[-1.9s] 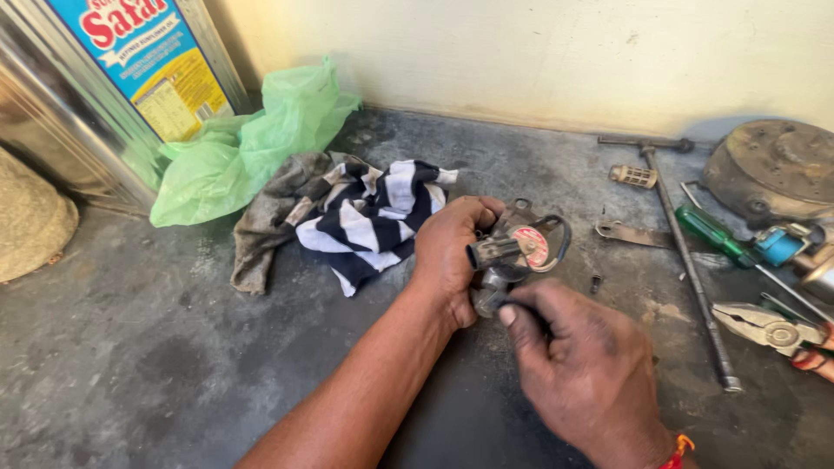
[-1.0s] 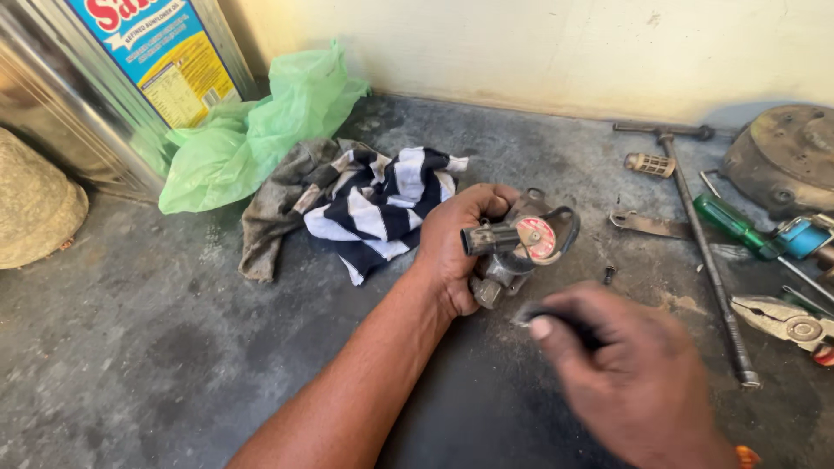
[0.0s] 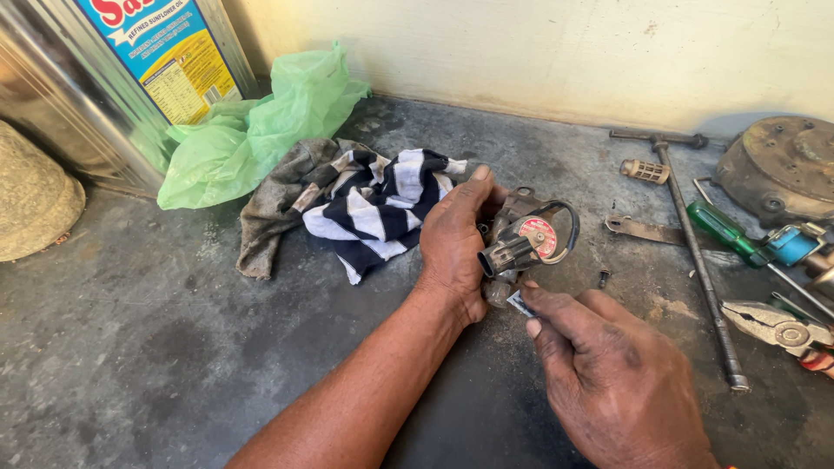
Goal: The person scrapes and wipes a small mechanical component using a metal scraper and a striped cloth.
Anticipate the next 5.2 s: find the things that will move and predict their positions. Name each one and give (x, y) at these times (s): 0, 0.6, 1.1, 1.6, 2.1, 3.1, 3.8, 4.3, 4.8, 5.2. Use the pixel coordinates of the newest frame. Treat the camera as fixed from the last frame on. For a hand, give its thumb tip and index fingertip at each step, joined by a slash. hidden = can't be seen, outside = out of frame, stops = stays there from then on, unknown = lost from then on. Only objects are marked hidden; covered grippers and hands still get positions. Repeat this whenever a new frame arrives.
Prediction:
flat metal scraper blade: (524, 306) (518, 295) (519, 303) (516, 305) (508, 298) (503, 296) (505, 299) (505, 303) stops
right hand: (537, 328)/(531, 289) (535, 319)/(527, 285) (536, 327)/(528, 298) (536, 333)/(529, 302) (533, 323)/(527, 294) (526, 324)/(519, 295) (525, 319)/(520, 286) (529, 331)/(524, 298) (530, 330)/(532, 306) (515, 319)/(524, 304)

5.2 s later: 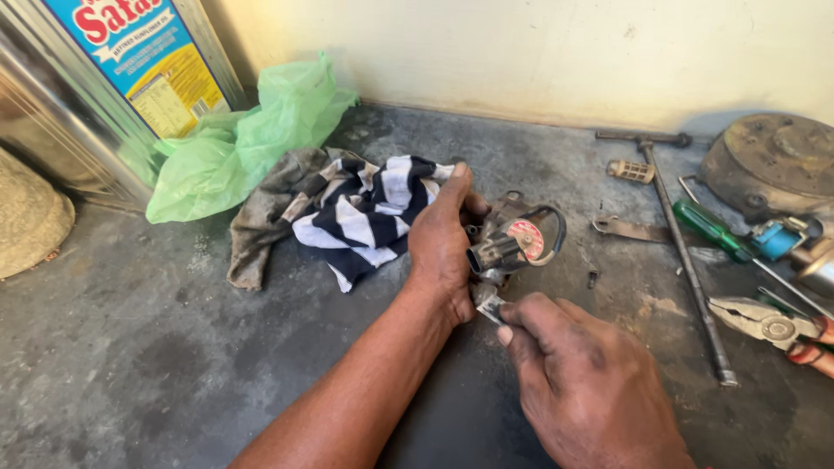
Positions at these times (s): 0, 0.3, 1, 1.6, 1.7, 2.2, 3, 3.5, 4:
metal solenoid pump component with red label: (507, 246) (518, 252) (511, 244) (514, 252) (508, 247) (486, 245) (489, 244) (498, 243) (524, 247)
flat metal scraper blade: (495, 310) (502, 315) (503, 302) (497, 317) (503, 304) (550, 293) (535, 300) (526, 298) (533, 303)
left hand: (458, 166)/(477, 207) (466, 165)/(486, 205) (461, 168)/(479, 207) (465, 161)/(485, 205) (459, 169)/(479, 209) (434, 158)/(466, 200) (432, 159)/(468, 199) (447, 169)/(497, 196) (512, 190)/(530, 212)
right hand: (501, 323)/(510, 307) (507, 324)/(511, 320) (515, 325)/(521, 318) (500, 318)/(512, 303) (512, 323)/(522, 304) (542, 307)/(554, 286) (528, 324)/(539, 298) (518, 320)/(527, 288) (523, 318)/(531, 287)

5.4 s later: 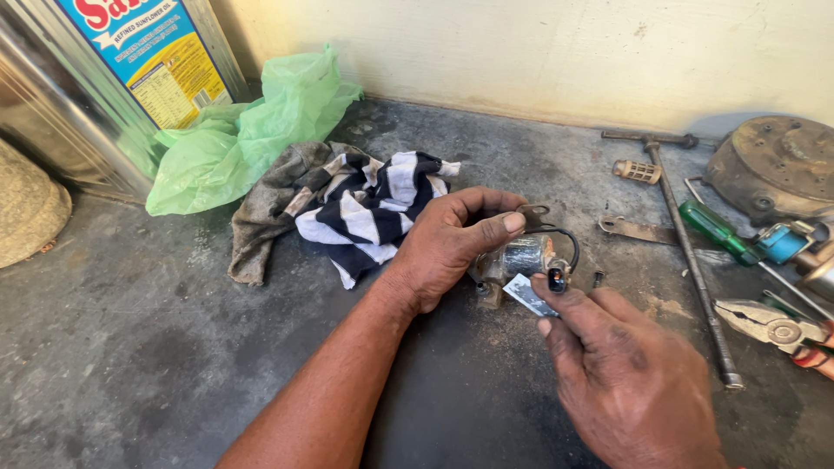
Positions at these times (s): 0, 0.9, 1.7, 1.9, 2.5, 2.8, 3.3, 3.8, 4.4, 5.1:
metal solenoid pump component with red label: (523, 255) (525, 256) (524, 254) (522, 255) (521, 257) (530, 257) (534, 269) (533, 263) (525, 252) (524, 249)
flat metal scraper blade: (530, 297) (518, 292) (516, 293) (514, 293) (506, 301) (502, 335) (391, 363) (411, 349) (437, 331) (515, 284)
left hand: (519, 220)/(522, 207) (523, 221)/(530, 212) (519, 222)/(529, 211) (521, 222)/(530, 212) (519, 224)/(528, 215) (538, 226)/(532, 212) (553, 246)/(531, 223) (553, 240)/(529, 218) (526, 211)/(522, 203) (510, 209)/(522, 206)
right hand: (550, 331)/(547, 288) (537, 327)/(530, 285) (529, 327)/(524, 280) (535, 329)/(526, 285) (527, 333)/(520, 293) (504, 356)/(504, 307) (454, 403)/(409, 362) (290, 426)/(246, 390) (454, 340)/(447, 302) (536, 320)/(524, 265)

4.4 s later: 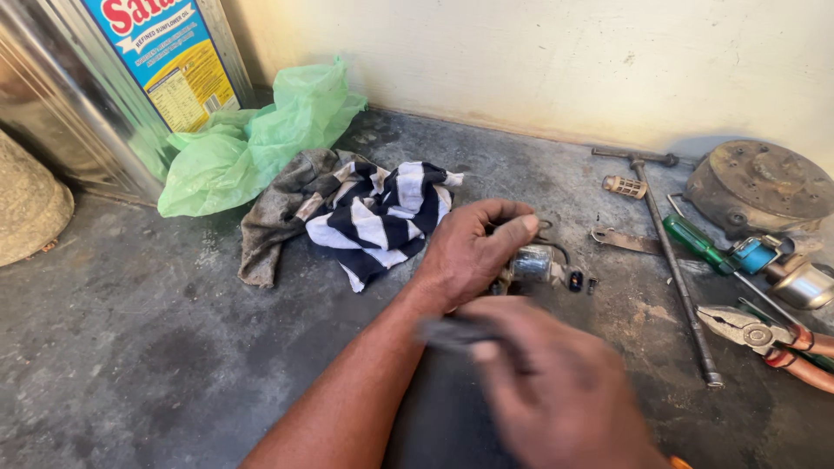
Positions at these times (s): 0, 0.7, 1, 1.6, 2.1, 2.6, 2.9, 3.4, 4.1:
metal solenoid pump component with red label: (530, 262) (529, 259) (528, 262) (524, 268) (521, 256) (516, 262) (516, 267) (519, 269) (517, 281)
flat metal scraper blade: (456, 334) (523, 291) (517, 293) (510, 302) (498, 331) (515, 316) (526, 312) (503, 322) (497, 329)
left hand: (533, 223)/(526, 217) (518, 222)/(526, 219) (514, 220)/(528, 220) (507, 221)/(524, 223) (501, 212)/(514, 212) (494, 226)/(524, 216) (496, 233)/(530, 217) (501, 228)/(530, 222) (505, 233)/(534, 232)
right hand: (472, 342)/(466, 306) (542, 325)/(531, 274) (535, 319)/(529, 280) (520, 317)/(515, 279) (516, 337)/(512, 309) (518, 342)/(523, 306) (527, 336)/(536, 322) (510, 348)/(511, 310) (498, 347)/(501, 318)

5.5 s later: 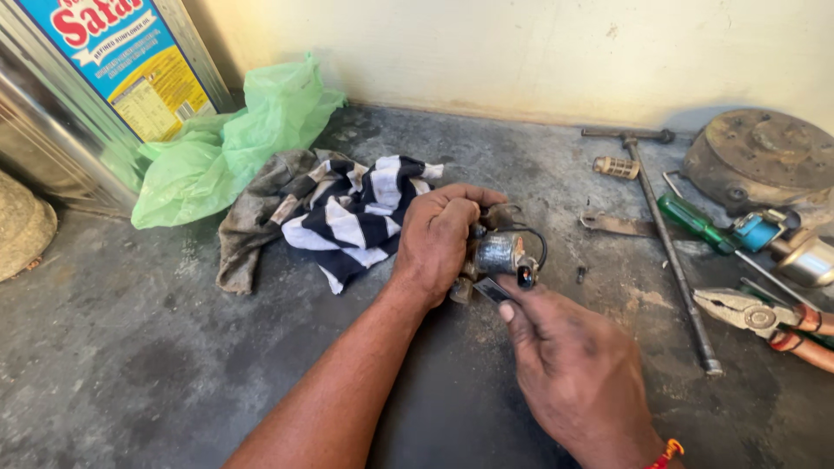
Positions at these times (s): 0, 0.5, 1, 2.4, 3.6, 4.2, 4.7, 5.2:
right hand: (502, 313)/(508, 289) (506, 321)/(494, 269) (496, 316)/(495, 276) (495, 311)/(489, 271) (494, 317)/(486, 285) (488, 341)/(482, 307) (497, 320)/(489, 289) (492, 325)/(490, 291)

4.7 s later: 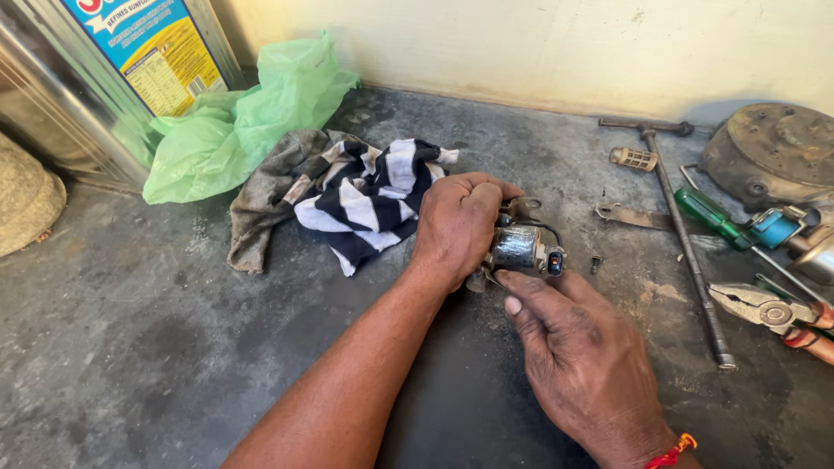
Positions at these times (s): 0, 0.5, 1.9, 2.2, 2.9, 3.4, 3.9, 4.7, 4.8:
right hand: (515, 307)/(507, 276) (509, 312)/(508, 278) (513, 303)/(515, 279) (488, 323)/(488, 293) (518, 300)/(518, 286) (514, 296)/(513, 274) (514, 292)/(519, 275) (509, 293)/(508, 274) (504, 292)/(504, 273)

